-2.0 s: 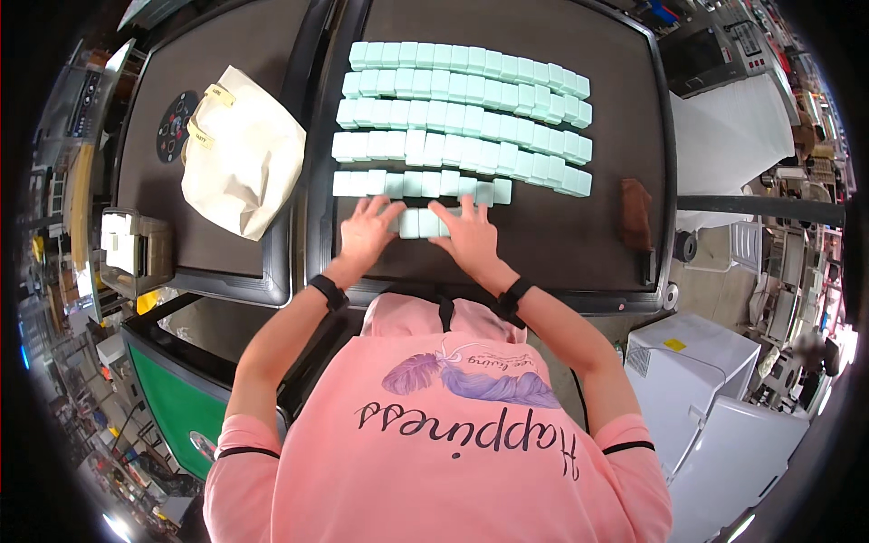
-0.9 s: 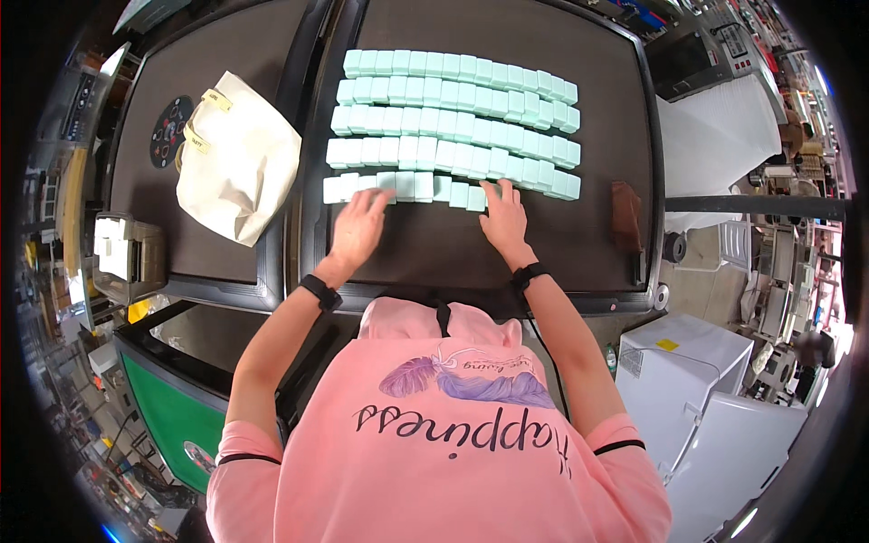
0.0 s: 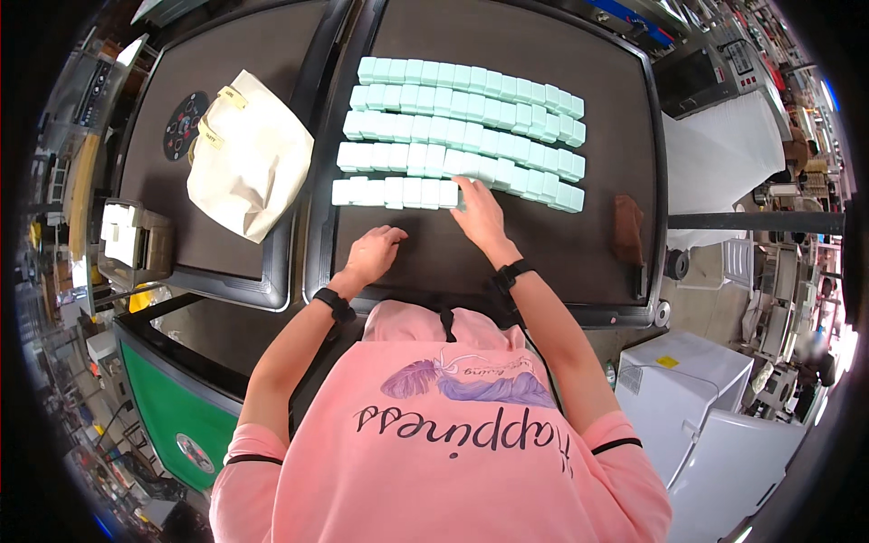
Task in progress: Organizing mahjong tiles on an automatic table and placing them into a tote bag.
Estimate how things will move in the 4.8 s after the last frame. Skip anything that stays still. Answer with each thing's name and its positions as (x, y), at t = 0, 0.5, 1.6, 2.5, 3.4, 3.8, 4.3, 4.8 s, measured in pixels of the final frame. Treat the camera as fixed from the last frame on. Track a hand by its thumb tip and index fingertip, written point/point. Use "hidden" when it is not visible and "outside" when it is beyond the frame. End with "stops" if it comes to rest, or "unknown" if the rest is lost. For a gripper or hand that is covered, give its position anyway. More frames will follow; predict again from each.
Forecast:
mint mahjong tile: (480, 206) (480, 205) (468, 192) stops
left hand: (394, 244)/(401, 236) (338, 214)/(324, 189) (331, 208)/(323, 187) (369, 217)/(382, 204) (354, 207)/(366, 201) (341, 209)/(354, 197) (246, 192)/(224, 177) (212, 158)/(188, 150)
right hand: (457, 211)/(459, 182) (476, 221)/(483, 192) (472, 215)/(484, 200) (427, 225)/(420, 207) (461, 222)/(452, 218) (450, 224)/(444, 221) (478, 225)/(474, 228) (485, 246)/(480, 245)

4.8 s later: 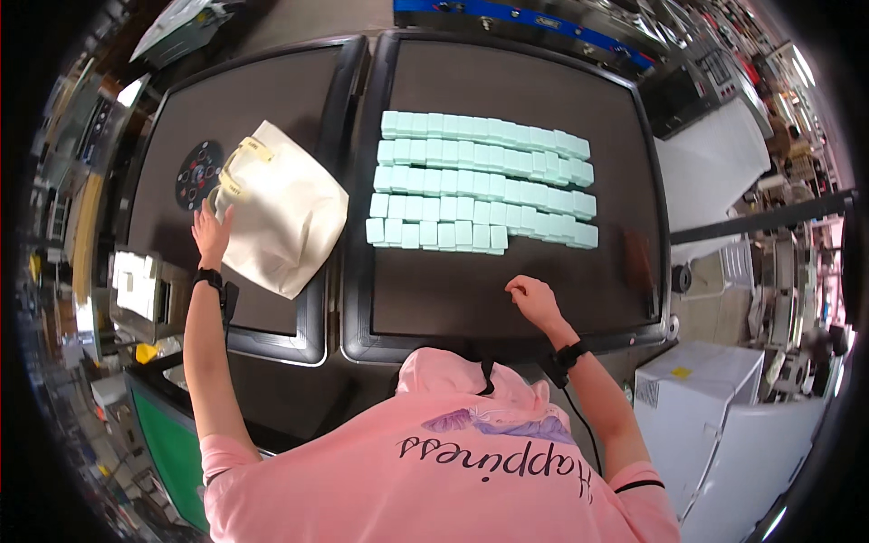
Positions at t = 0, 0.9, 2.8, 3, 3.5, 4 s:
cream tote bag with foil lining: (280, 210) (284, 225) (506, 349) (515, 346) (527, 357) (521, 335)
left hand: (231, 209)/(204, 199) (243, 220)/(231, 206) (486, 338)/(502, 310) (498, 360)/(485, 344) (491, 356)/(494, 322) (541, 309)/(538, 302)
right hand: (514, 288)/(508, 287) (541, 302)/(534, 298) (596, 404)/(597, 402) (597, 394)/(600, 393) (600, 411)/(604, 409) (586, 405)/(586, 403)

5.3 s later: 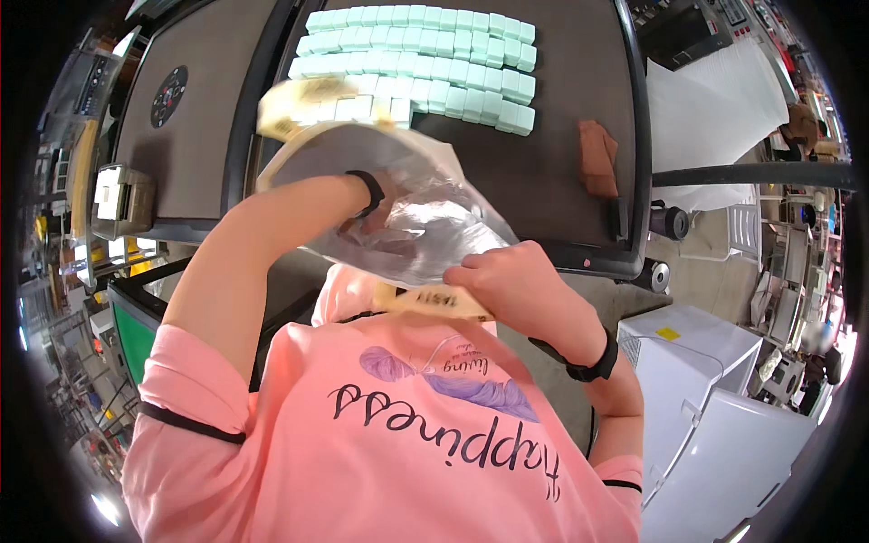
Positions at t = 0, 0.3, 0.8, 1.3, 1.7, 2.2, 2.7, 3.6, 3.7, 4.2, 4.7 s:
cream tote bag with foil lining: (396, 210) (374, 206) (375, 189) (378, 172) (385, 170) (386, 161) (397, 154) stops
small stack of mint mahjong tiles: (270, 116) (270, 116) (270, 116) (270, 116) (270, 116) (270, 116) (270, 116) (286, 125) (282, 128) (289, 128) (289, 131)
left hand: (366, 244)/(369, 233) (372, 242)/(380, 225) (387, 237)/(402, 228) (394, 229)/(409, 221) (410, 222)/(424, 217) (438, 193)/(442, 184) (256, 56)/(257, 65) (283, 136)/(280, 111) (283, 138)/(280, 110) (286, 141)/(284, 114) (283, 143)/(286, 117)
right hand: (476, 293)/(466, 287) (436, 302)/(429, 292) (426, 286)/(415, 275) (427, 275)/(410, 257) (429, 277)/(413, 259) (442, 274)/(425, 248) (530, 129)/(534, 113) (524, 136)/(524, 108) (525, 133)/(523, 109) (523, 147)/(530, 122) (523, 142)/(526, 120)

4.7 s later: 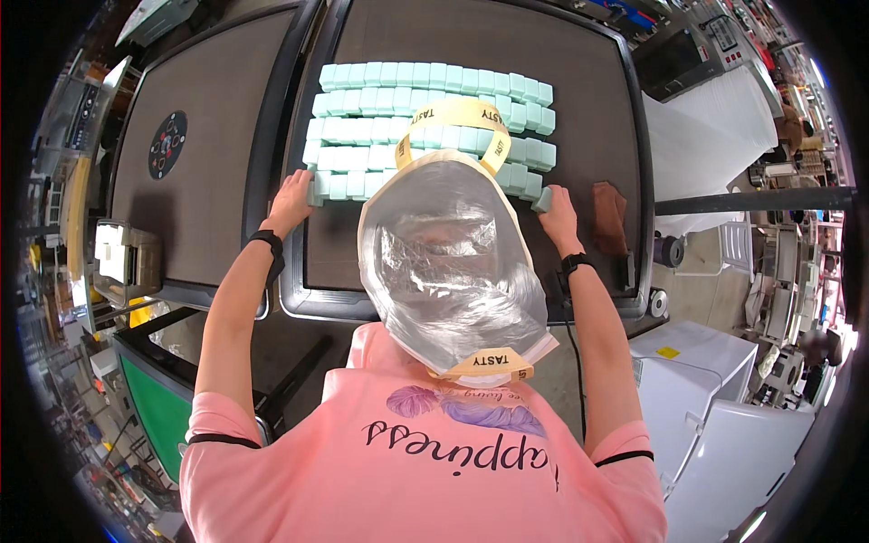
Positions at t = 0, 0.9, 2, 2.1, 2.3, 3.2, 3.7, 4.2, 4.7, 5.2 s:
small stack of mint mahjong tiles: (315, 191) (406, 210) (490, 227) (497, 228) (504, 242) stops
small stack of mint mahjong tiles: (542, 200) (599, 209) (611, 271) (620, 266) (630, 198) (470, 223) (473, 222) hidden hidden hidden
left hand: (308, 204)/(312, 177) (389, 245)/(414, 184) (456, 232)/(459, 224) (460, 225)/(462, 220) (464, 221)/(475, 225) (337, 297)/(342, 289) (343, 294)/(348, 286) (343, 297)/(348, 288) (345, 296)/(350, 287) (309, 206)/(305, 179)
right hand: (545, 209)/(548, 188) (582, 218)/(605, 196) (597, 282)/(621, 258) (604, 275)/(629, 251) (614, 226)/(633, 178) (483, 231)/(470, 209) (490, 231)/(486, 212) (474, 227)/(465, 211) (475, 239)/(467, 231) (468, 239)/(458, 223)

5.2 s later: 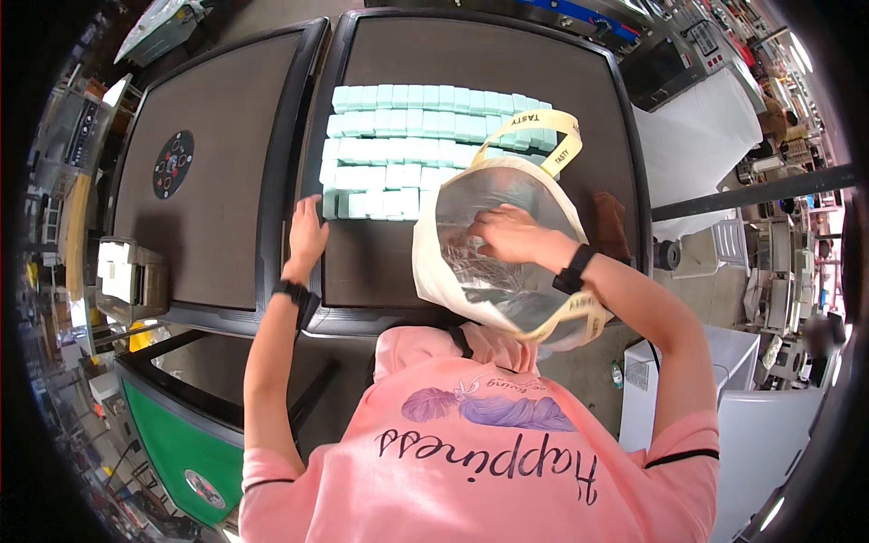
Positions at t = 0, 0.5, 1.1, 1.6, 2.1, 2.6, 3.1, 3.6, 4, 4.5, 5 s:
cream tote bag with foil lining: (500, 248) (500, 248) (501, 255) (488, 259) (487, 268) stops
small stack of mint mahjong tiles: (330, 205) (332, 206) (339, 203) (339, 203) (339, 203) (347, 204) (334, 210) (499, 246) (455, 247) (475, 248) hidden
small stack of mint mahjong tiles: (544, 199) (544, 199) (544, 199) (544, 199) (544, 198) (533, 200) (539, 230) (552, 254) (569, 282) (597, 272) (460, 234)
left hand: (323, 224)/(320, 197) (336, 221)/(326, 197) (356, 234)/(357, 211) (409, 278)/(403, 240) (327, 221)/(325, 195) (339, 220)/(340, 190) (332, 223)/(322, 196) (461, 259)/(479, 214) (436, 256)/(447, 232) (457, 250)/(467, 219) (376, 220)/(377, 224)
right hand: (484, 251)/(474, 236) (604, 212)/(594, 202) (545, 242)/(536, 235) (529, 248)/(513, 241) (538, 213)/(552, 188) (530, 213)/(534, 190) (533, 239)/(543, 219) (539, 261)/(554, 243) (552, 288)/(572, 273) (582, 279)/(601, 261) (479, 250)/(467, 217)

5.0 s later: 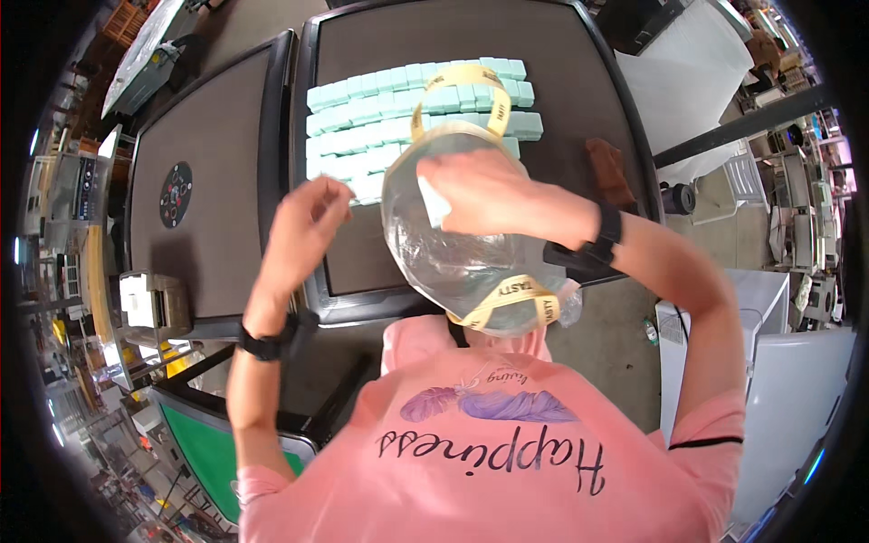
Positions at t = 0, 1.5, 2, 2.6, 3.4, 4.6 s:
small stack of mint mahjong tiles: (434, 198) (455, 211) (455, 211) (455, 211) hidden hidden
small stack of mint mahjong tiles: hidden (355, 192) (340, 205) (321, 158) (413, 213) hidden
small stack of mint mahjong tiles: (511, 152) (511, 152) (511, 152) (503, 156) (569, 222) hidden
left hand: (348, 198)/(351, 202) (360, 207)/(350, 178) (351, 214)/(342, 189) (362, 174)/(359, 121) (419, 229)/(424, 195) (339, 308)/(339, 298)
right hand: (458, 211)/(441, 181) (465, 168)/(455, 168) (518, 174)/(520, 145) (506, 166)/(504, 146) (551, 230)/(569, 211) (429, 223)/(419, 204)

